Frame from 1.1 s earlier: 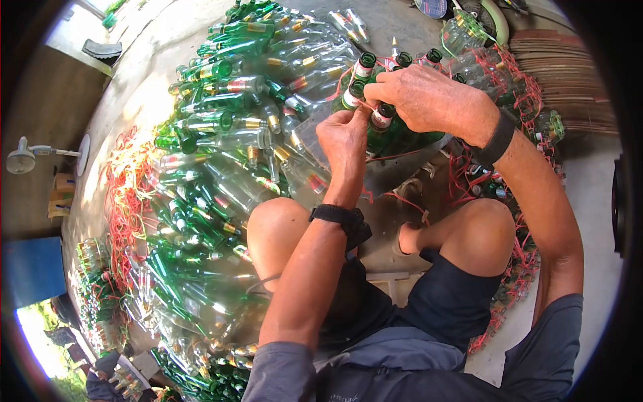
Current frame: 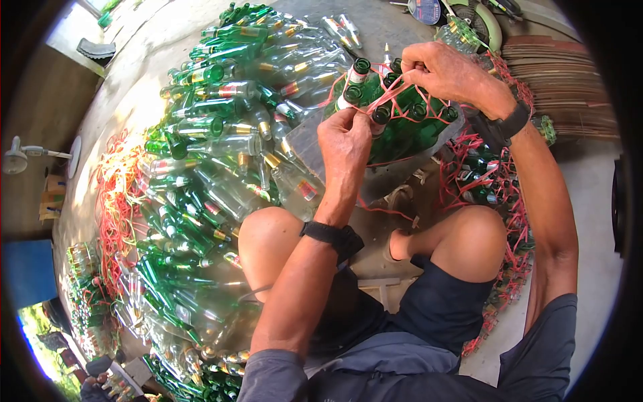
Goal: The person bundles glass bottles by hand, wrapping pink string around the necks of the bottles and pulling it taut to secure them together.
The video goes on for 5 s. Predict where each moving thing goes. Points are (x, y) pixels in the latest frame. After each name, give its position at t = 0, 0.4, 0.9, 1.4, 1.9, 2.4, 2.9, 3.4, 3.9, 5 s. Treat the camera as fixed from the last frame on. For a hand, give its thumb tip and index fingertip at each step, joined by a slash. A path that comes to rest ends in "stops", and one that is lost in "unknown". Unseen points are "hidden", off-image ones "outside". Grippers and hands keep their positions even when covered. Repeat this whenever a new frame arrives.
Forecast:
pink string: (380, 100) (377, 100) (370, 106) (365, 112) (363, 109) (370, 104) (372, 95) (362, 98) (361, 100) (368, 119)
left hand: (368, 111)/(377, 118) (367, 115)/(378, 118) (356, 117)/(368, 122) (354, 113)/(352, 117) (342, 105)/(337, 104) (349, 90)/(345, 94) (362, 82)/(355, 79) (358, 81)/(347, 80) (350, 81)/(348, 82) (355, 110)/(349, 125)
right hand: (408, 76)/(418, 72) (397, 67)/(406, 67) (398, 70)/(394, 68) (404, 118)/(414, 111) (407, 124)/(412, 114) (406, 123)/(409, 113) (407, 128)/(410, 119) (410, 130)/(411, 120) (410, 130)/(410, 118) (427, 109)/(426, 99)

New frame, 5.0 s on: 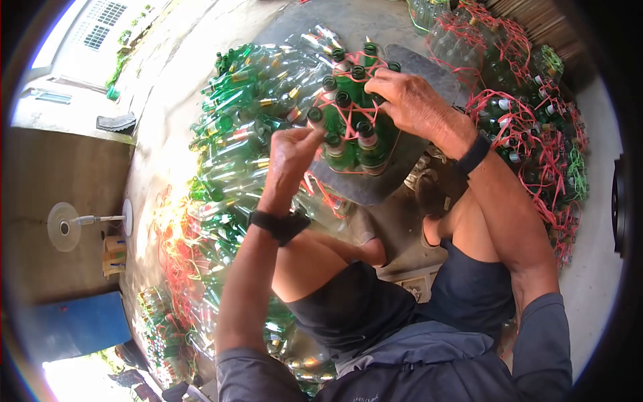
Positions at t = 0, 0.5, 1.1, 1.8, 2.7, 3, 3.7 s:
pink string: (337, 131) (352, 138) (352, 144) (342, 140) (350, 146) (346, 143) (345, 142)
left hand: (321, 129)/(324, 142) (351, 142)/(348, 165) (350, 150)/(347, 168) (344, 144)/(347, 144) (350, 150)/(358, 146) (347, 148)/(353, 147) (346, 142)/(349, 154)
right hand: (383, 100)/(377, 92) (387, 88)/(364, 81) (423, 48)/(414, 45) (420, 292)/(427, 286) (368, 124)/(361, 122) (357, 129)/(346, 129) (375, 136)/(355, 144)

